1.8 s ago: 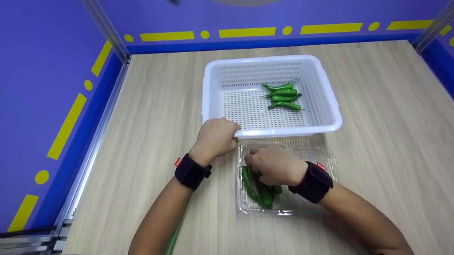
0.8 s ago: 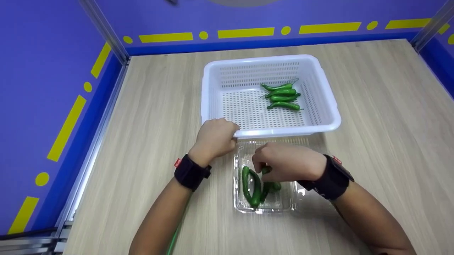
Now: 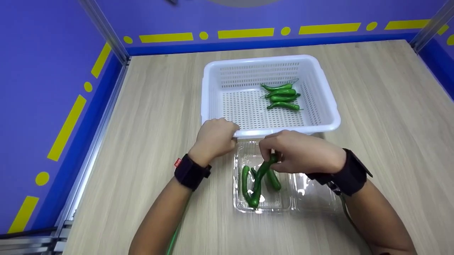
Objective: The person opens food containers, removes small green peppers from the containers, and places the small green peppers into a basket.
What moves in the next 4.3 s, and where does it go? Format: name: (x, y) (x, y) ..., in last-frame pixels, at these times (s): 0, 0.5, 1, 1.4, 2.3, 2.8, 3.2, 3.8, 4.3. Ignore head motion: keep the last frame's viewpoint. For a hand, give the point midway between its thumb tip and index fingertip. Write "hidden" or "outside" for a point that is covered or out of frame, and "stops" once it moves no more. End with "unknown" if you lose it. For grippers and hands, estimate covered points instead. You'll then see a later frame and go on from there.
small green pepper: (262, 171) (258, 158) (258, 158) (262, 155) (261, 143) (268, 134) (274, 126) (280, 109) (279, 108)
right hand: (273, 168) (274, 158) (271, 157) (270, 154) (274, 144) (281, 136) (286, 129) (294, 114) (292, 113)

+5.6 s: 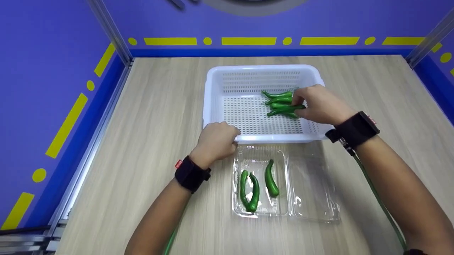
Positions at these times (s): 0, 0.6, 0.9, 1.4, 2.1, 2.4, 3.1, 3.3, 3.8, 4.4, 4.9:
right hand: (298, 112) (298, 110) (299, 111) (299, 115) (296, 116) (296, 116) (299, 114) (297, 117) (291, 109) (281, 133) (258, 185)

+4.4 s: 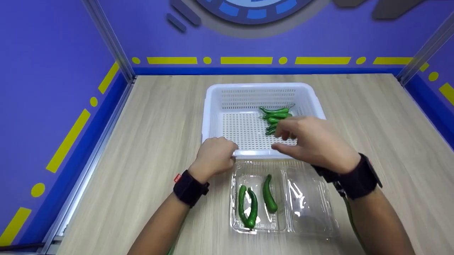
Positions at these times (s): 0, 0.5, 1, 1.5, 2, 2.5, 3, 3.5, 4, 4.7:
right hand: (277, 148) (256, 200) (259, 203) (260, 200) (257, 206) (262, 205) (262, 207) (257, 210) (257, 209) (263, 207)

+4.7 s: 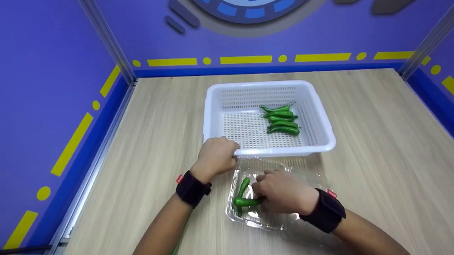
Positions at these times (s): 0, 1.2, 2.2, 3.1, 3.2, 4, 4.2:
small green pepper: (252, 203) (257, 175) (270, 142) (295, 117) (299, 114) (293, 111) (291, 109)
right hand: (266, 205) (275, 180) (287, 149) (311, 127) (314, 125) (307, 121) (305, 120)

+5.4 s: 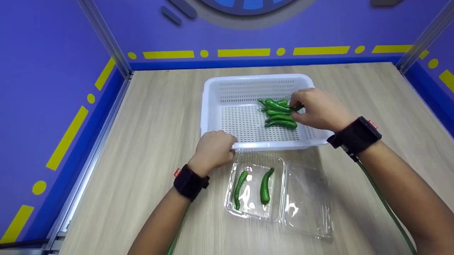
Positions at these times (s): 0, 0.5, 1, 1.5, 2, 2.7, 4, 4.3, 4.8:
small green pepper: (279, 107) (280, 112) (280, 123) (279, 128) (277, 128) (281, 136) stops
right hand: (295, 115) (295, 118) (294, 125) (293, 127) (294, 124) (293, 126) (285, 120) (280, 124) (281, 123)

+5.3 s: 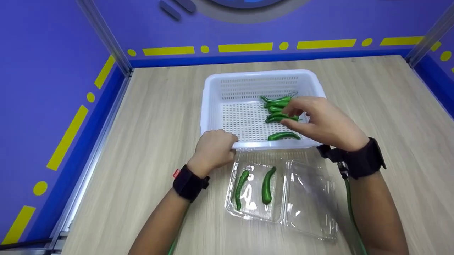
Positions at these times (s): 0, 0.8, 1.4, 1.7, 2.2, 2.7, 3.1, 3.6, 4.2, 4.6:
small green pepper: (238, 189) (238, 189) (238, 189) (238, 189) (238, 192) (254, 194) (255, 195) (260, 193) (248, 189) (246, 189)
right hand: (285, 125) (258, 177) (252, 189) (249, 189) (248, 189) (256, 190) (261, 186) (262, 182) stops

